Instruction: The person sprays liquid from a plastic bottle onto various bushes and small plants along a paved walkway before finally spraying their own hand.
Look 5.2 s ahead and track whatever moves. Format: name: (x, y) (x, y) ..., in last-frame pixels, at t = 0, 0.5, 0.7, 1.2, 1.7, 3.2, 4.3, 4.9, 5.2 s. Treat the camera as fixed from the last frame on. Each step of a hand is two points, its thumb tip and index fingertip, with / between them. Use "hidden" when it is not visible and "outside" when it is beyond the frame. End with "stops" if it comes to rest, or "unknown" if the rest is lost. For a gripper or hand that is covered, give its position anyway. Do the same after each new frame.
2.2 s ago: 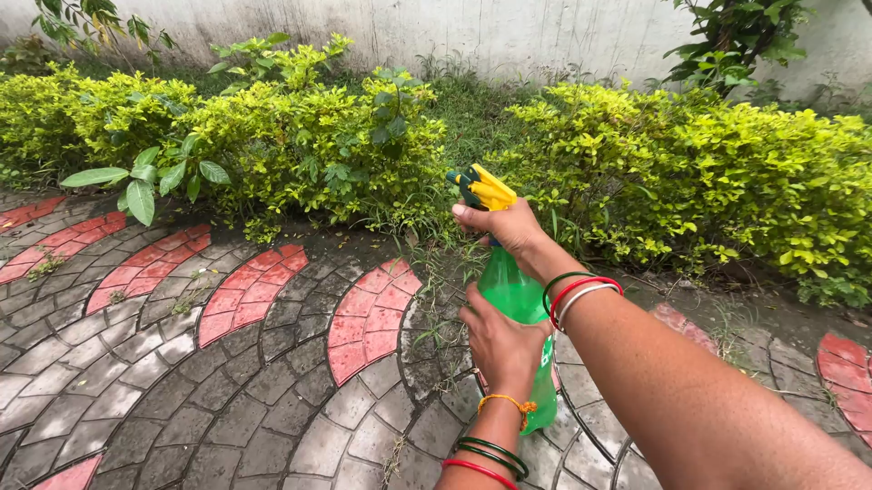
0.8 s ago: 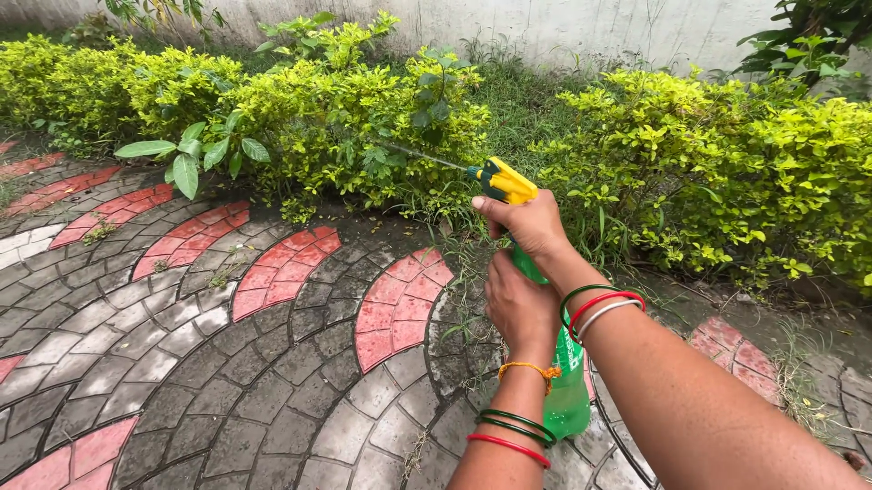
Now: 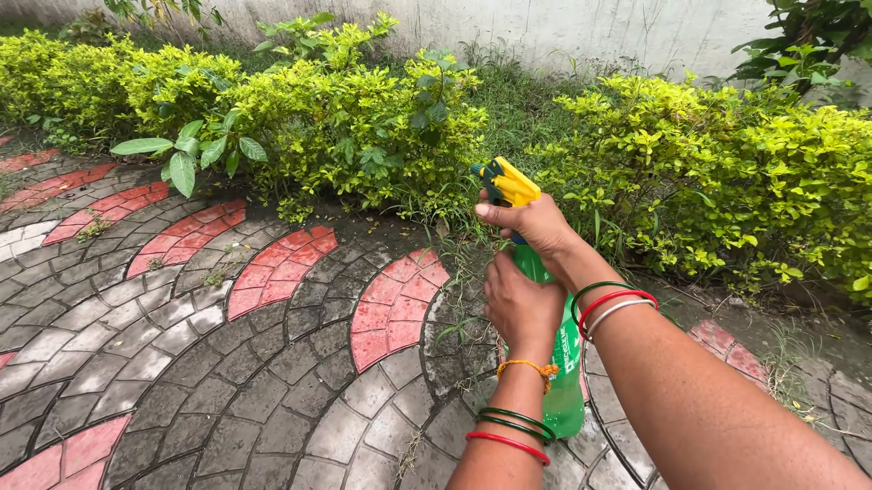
green plastic spray bottle with yellow trigger head: (541, 299) (545, 302) (545, 306) (543, 306) (548, 308) (551, 310) (504, 319) (425, 321) (427, 314)
left hand: (554, 270)/(514, 256) (559, 272)/(517, 254) (560, 268)/(515, 260) (555, 270)/(519, 266) (565, 275)/(533, 267) (568, 277)/(532, 269) (509, 266)/(482, 272) (424, 267)/(403, 262) (426, 264)/(404, 264)
right hand: (479, 211)/(483, 197) (482, 215)/(487, 202) (482, 216)/(493, 211) (477, 217)/(489, 209) (492, 215)/(504, 207) (492, 217)/(502, 213) (445, 250)/(434, 217) (358, 243)/(350, 213) (355, 237)/(349, 211)

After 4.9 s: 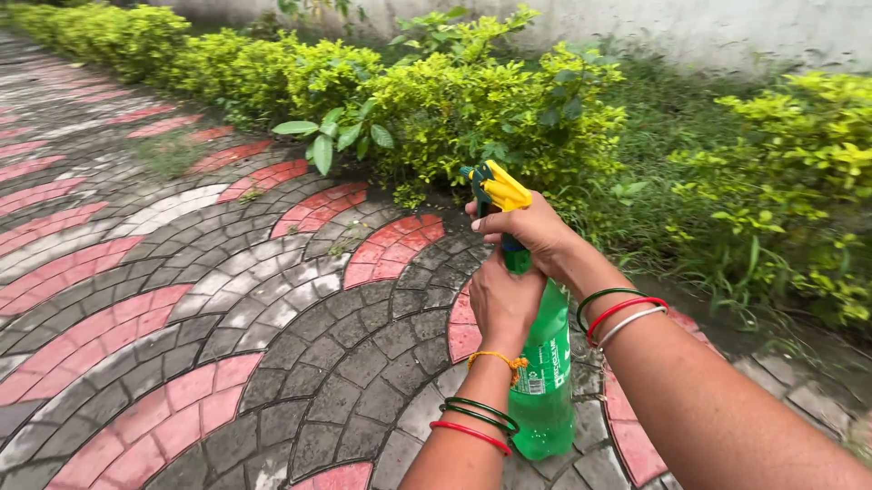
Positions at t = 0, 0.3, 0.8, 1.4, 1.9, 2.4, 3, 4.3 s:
left hand: (539, 259)/(516, 253) (540, 258)/(516, 256) (554, 275)/(514, 256) (535, 280)/(509, 278) (537, 277)/(505, 273) (531, 278)/(507, 273) (541, 281)/(511, 275) (551, 289)/(526, 253)
right hand: (478, 228)/(473, 200) (474, 222)/(470, 198) (492, 219)/(487, 198) (474, 224)/(473, 212) (467, 225)/(469, 209) (465, 217)/(478, 210) (471, 225)/(474, 210) (492, 203)/(512, 211)

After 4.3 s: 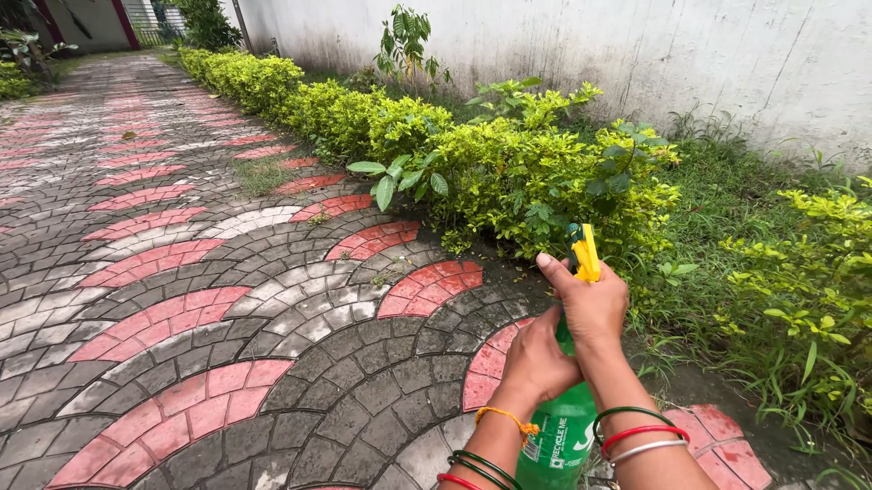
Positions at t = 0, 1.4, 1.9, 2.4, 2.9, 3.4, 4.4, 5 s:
green plastic spray bottle with yellow trigger head: (570, 370) (576, 383) (583, 385) (593, 391) stops
left hand: (590, 359)/(570, 316) (596, 359)/(577, 324) (607, 366)/(586, 322) (618, 377)/(599, 324) (612, 377)/(596, 324) (617, 382)/(596, 329) (613, 383)/(594, 331) (617, 377)/(590, 335)
right hand: (542, 261)/(562, 272) (563, 264)/(580, 274) (574, 262)/(589, 268) (588, 267)/(600, 273) (585, 263)/(596, 270) (586, 267)/(601, 265) (582, 273)/(597, 269) (578, 276)/(594, 267)

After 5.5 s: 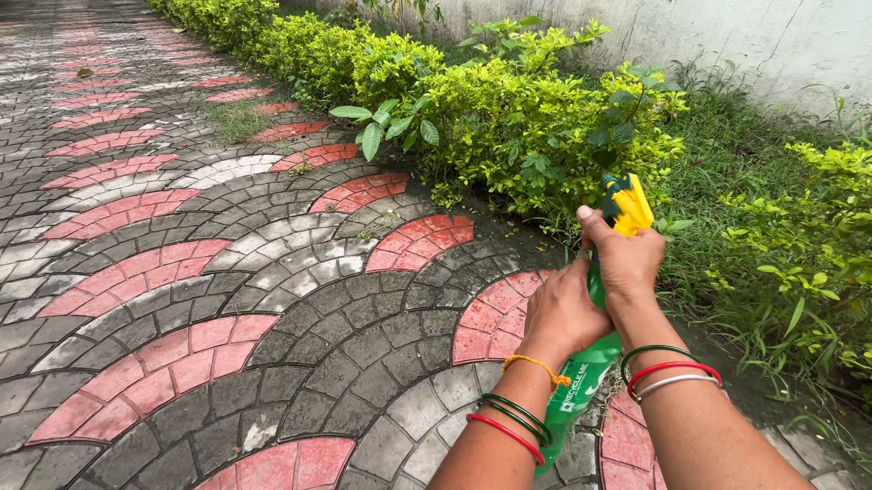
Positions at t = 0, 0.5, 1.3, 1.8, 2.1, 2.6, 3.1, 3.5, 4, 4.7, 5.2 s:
green plastic spray bottle with yellow trigger head: (590, 332) (588, 329) (581, 327) (581, 324) (579, 325) (582, 326) (583, 328) (583, 331) (586, 331) (586, 331) (606, 347)
left hand: (614, 307)/(590, 272) (607, 300)/(584, 262) (605, 306)/(576, 272) (605, 304)/(578, 266) (597, 302)/(578, 264) (600, 306)/(582, 271) (607, 308)/(585, 272) (610, 317)/(586, 273) (610, 318)/(584, 278) (608, 318)/(593, 262) (627, 329)/(600, 284)
right hand: (583, 213)/(594, 216) (576, 209)/(591, 215) (560, 214)/(572, 202) (559, 214)/(575, 201) (566, 209)/(580, 218) (570, 209)/(584, 209) (569, 209)/(581, 204) (564, 220)/(583, 202) (571, 220)/(589, 203) (578, 212)/(591, 211) (598, 231)/(614, 219)

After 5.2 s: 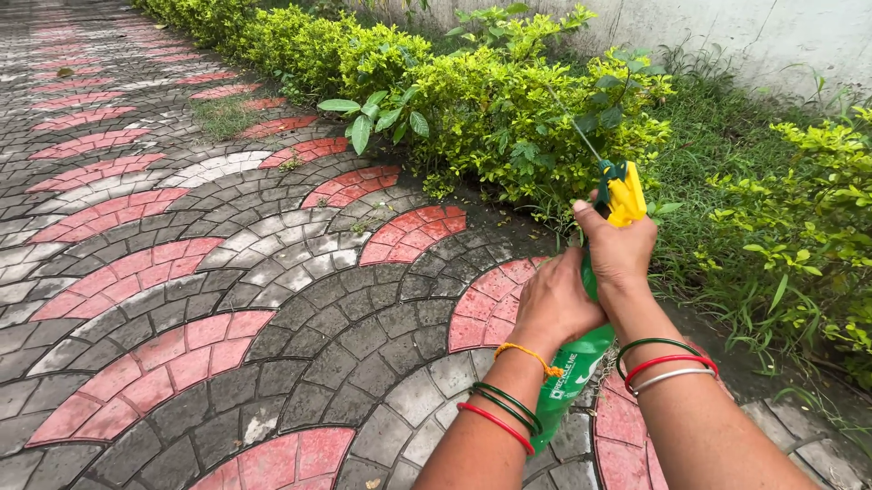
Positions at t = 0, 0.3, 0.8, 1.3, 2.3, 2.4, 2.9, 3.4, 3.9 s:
green plastic spray bottle with yellow trigger head: (586, 318) (577, 318) (611, 263) outside hidden hidden hidden hidden hidden
left hand: (606, 301)/(579, 258) (595, 296)/(575, 266) (626, 249)/(612, 205) outside unknown
right hand: (578, 206)/(593, 194) (573, 213)/(584, 204) (609, 179)/(623, 142) outside unknown

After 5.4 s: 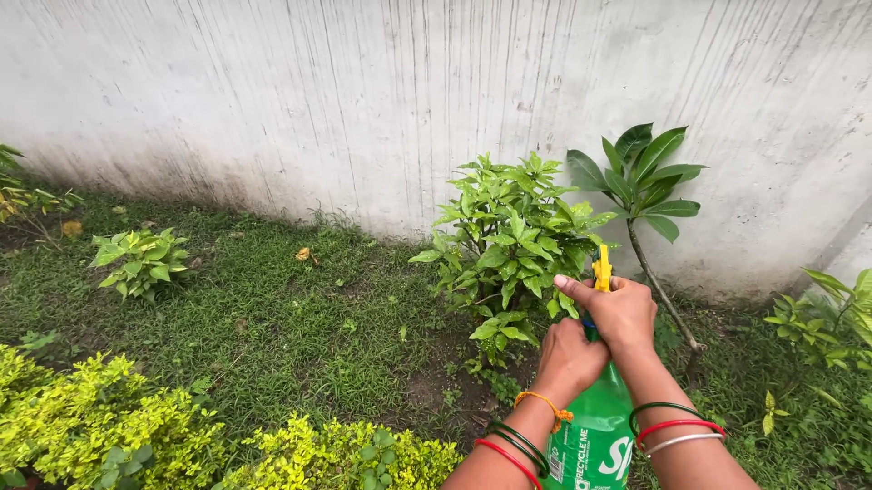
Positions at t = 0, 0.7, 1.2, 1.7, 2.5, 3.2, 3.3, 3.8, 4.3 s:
green plastic spray bottle with yellow trigger head: (598, 378) (590, 377) (595, 390) (606, 411) (610, 412) (629, 398) (633, 395) (617, 375) (602, 329)
left hand: (609, 339)/(590, 348) (622, 328)/(599, 332) (620, 341)/(594, 347) (637, 376)/(607, 372) (645, 365)/(612, 366) (659, 354)/(619, 359) (663, 351)/(623, 356) (641, 324)/(608, 331) (623, 282)/(598, 286)
right hand: (560, 284)/(586, 296) (575, 277)/(585, 269) (579, 287)/(591, 289) (591, 307)/(603, 319) (592, 305)/(601, 301) (599, 296)/(602, 293) (605, 295)/(608, 289) (582, 277)/(587, 276) (570, 243)/(578, 254)

